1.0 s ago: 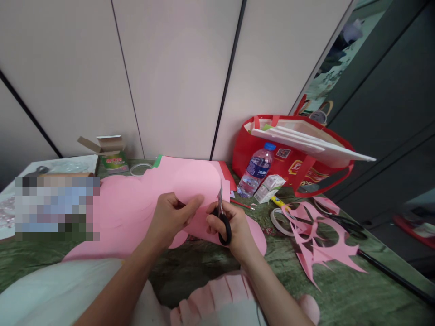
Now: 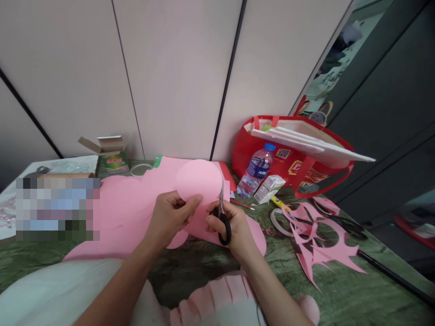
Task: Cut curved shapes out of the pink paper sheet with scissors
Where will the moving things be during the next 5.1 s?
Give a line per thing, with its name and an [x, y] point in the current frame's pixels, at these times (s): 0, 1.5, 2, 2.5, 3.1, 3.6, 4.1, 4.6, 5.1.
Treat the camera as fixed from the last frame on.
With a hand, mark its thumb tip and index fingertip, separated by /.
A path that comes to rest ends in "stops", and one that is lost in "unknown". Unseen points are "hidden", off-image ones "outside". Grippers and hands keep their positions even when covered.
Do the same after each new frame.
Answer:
black-handled scissors: [222, 216] [283, 264] hidden hidden [218, 221] [211, 221] [205, 225] [203, 227] [198, 231]
pink paper circle: [199, 183] [168, 171] [168, 209] [169, 209] hidden hidden hidden hidden hidden
large pink paper sheet with curved cutouts: [228, 228] [228, 228] [228, 228] [228, 228] [207, 203] [177, 167] [183, 181] [181, 196] [176, 181]
left hand: [202, 197]/[188, 219] [180, 187]/[182, 194] [177, 195]/[174, 193] [181, 197]/[180, 197] [198, 217]/[187, 216] [178, 185]/[177, 192] [176, 184]/[163, 195] [187, 195]/[171, 200] [178, 184]/[165, 183]
right hand: [201, 220]/[209, 213] [245, 279]/[224, 239] unknown

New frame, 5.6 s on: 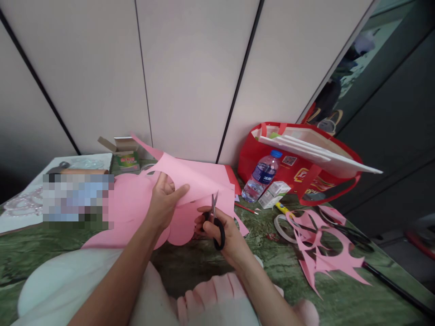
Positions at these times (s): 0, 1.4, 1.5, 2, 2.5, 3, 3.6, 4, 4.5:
black-handled scissors: [213, 220] [219, 221] [220, 221] [220, 221] [221, 221] [222, 220] stops
large pink paper sheet with curved cutouts: [190, 180] [190, 177] [190, 178] [191, 179] [191, 180] [196, 176] [196, 170] [196, 153] [203, 154]
left hand: [193, 186]/[180, 177] [206, 199]/[203, 200] [206, 200]/[204, 200] [208, 203]/[206, 200] [208, 203]/[206, 200] [209, 203]/[208, 198] [209, 206]/[207, 195] stops
right hand: [202, 223]/[200, 212] [203, 217]/[210, 214] [203, 219]/[211, 212] [203, 217]/[211, 212] [204, 216]/[211, 214] [205, 216]/[212, 214] stops

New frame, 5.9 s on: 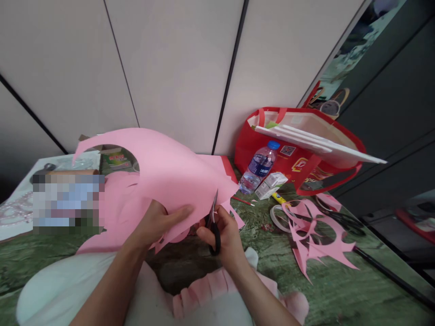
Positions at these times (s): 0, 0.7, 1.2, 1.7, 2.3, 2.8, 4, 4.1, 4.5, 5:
large pink paper sheet with curved cutouts: [171, 174] [172, 173] [173, 172] [174, 174] [175, 175] [176, 176] [181, 184] [190, 189] [201, 189] [189, 186]
left hand: [194, 204]/[194, 198] [194, 207]/[194, 204] [195, 206]/[195, 200] [192, 205]/[192, 194] [189, 204]/[190, 197] [188, 205]/[189, 198] [175, 191]/[172, 199] [168, 183]/[177, 188] [201, 198]/[199, 209] [197, 203]/[195, 204]
right hand: [193, 230]/[206, 221] [192, 230]/[208, 221] [192, 230]/[206, 220] [195, 226]/[203, 219] [193, 229]/[207, 220] [191, 230]/[207, 222] [195, 226]/[202, 221] [203, 217]/[209, 219] stops

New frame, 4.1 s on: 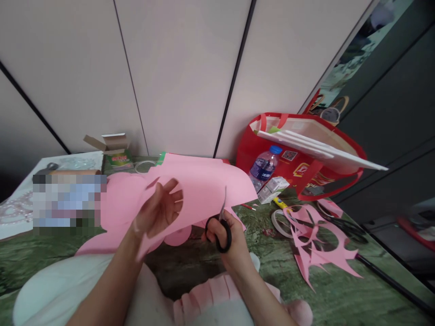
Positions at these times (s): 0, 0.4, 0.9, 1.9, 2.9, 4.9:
large pink paper sheet with curved cutouts: [194, 191] [204, 191] [192, 188] [193, 190] [195, 189] hidden
left hand: [173, 185]/[181, 189] [205, 201]/[203, 211] [200, 205]/[197, 206] [200, 206]/[194, 203] [201, 207]/[196, 202] unknown
right hand: [207, 219]/[212, 222] [204, 219]/[210, 216] [205, 219]/[207, 225] [203, 228]/[207, 220] [205, 223]/[210, 222] [205, 221]/[203, 223]

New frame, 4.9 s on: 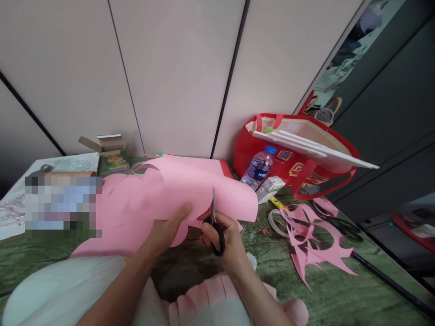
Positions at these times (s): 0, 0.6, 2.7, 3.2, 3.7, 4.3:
right hand: [199, 222]/[198, 223] [198, 227]/[201, 223] [196, 226]/[197, 225] [194, 233]/[199, 226] [195, 231]/[199, 224] [195, 229]/[201, 229]

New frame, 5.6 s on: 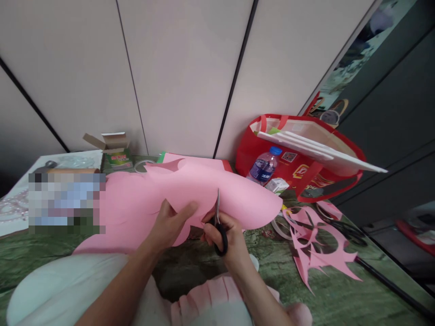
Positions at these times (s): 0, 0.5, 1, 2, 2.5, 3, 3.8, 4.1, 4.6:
left hand: [197, 204]/[197, 203] [201, 208]/[200, 209] [201, 209]/[199, 208] [201, 210]/[200, 212] [200, 210]/[199, 211] [199, 208]/[197, 210] [197, 207]/[195, 204] [199, 205]/[197, 205] [202, 209]/[199, 206]
right hand: [201, 225]/[203, 225] [195, 234]/[204, 226] [195, 236]/[205, 230] [199, 231]/[205, 230] [200, 230]/[202, 227] [199, 229]/[201, 228] [197, 229]/[201, 231] [196, 229]/[200, 229] [196, 233]/[204, 226]

